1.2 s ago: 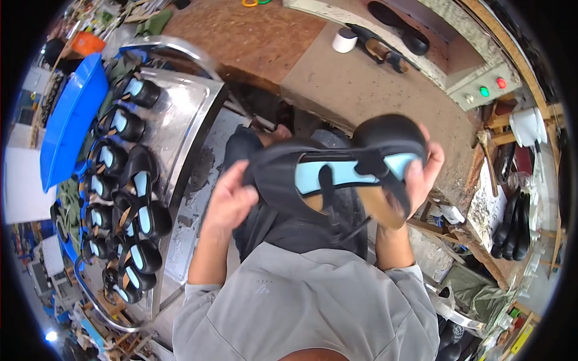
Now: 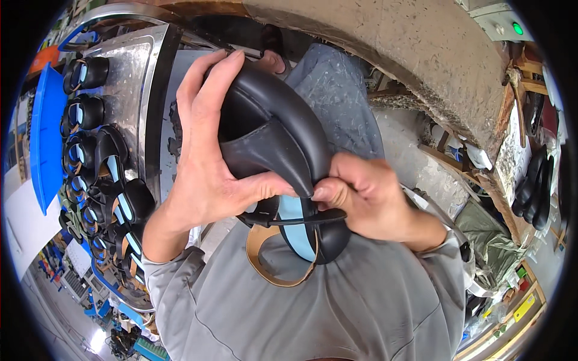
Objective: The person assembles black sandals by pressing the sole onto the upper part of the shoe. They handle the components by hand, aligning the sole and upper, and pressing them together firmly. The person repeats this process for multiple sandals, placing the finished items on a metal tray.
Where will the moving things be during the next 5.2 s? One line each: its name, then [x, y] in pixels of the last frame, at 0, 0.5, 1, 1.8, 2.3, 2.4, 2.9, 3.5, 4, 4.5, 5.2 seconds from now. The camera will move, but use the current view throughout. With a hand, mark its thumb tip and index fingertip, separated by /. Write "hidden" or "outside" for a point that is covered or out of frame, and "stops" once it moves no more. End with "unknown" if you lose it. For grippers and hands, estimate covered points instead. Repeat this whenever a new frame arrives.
black sandal with light blue insole: [284, 167] [301, 149] [312, 161] [293, 261] [337, 285] [348, 286] [336, 133] hidden hidden hidden hidden
left hand: [299, 203]/[237, 56] [315, 181]/[271, 42] [316, 104]/[285, 32] [219, 223]/[325, 125] [285, 254]/[370, 193] [292, 268]/[382, 201] [302, 168]/[322, 53] unknown
right hand: [313, 197]/[321, 194] [342, 135]/[321, 135] [351, 103]/[339, 92] [288, 215]/[241, 124] [338, 255]/[330, 207] [352, 266]/[364, 206] [454, 152]/[471, 109] unknown

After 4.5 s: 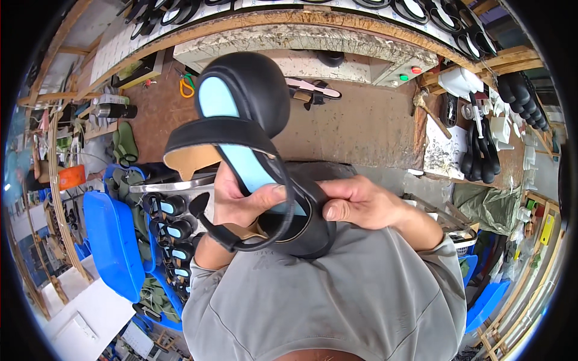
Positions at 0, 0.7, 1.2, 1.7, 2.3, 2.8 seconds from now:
black sandal with light blue insole: [262, 162] [298, 170] [307, 159] [298, 168] [319, 187] [341, 190]
left hand: [290, 193]/[271, 153] [296, 199]/[307, 170] [317, 203]/[318, 178] [292, 175]/[276, 106] [323, 194]/[256, 94] [339, 194]/[282, 97]
right hand: [321, 208]/[301, 201] [316, 189]/[275, 140] [363, 152]/[279, 86] [316, 185]/[325, 54] [370, 178]/[334, 77] [392, 139]/[320, 86]

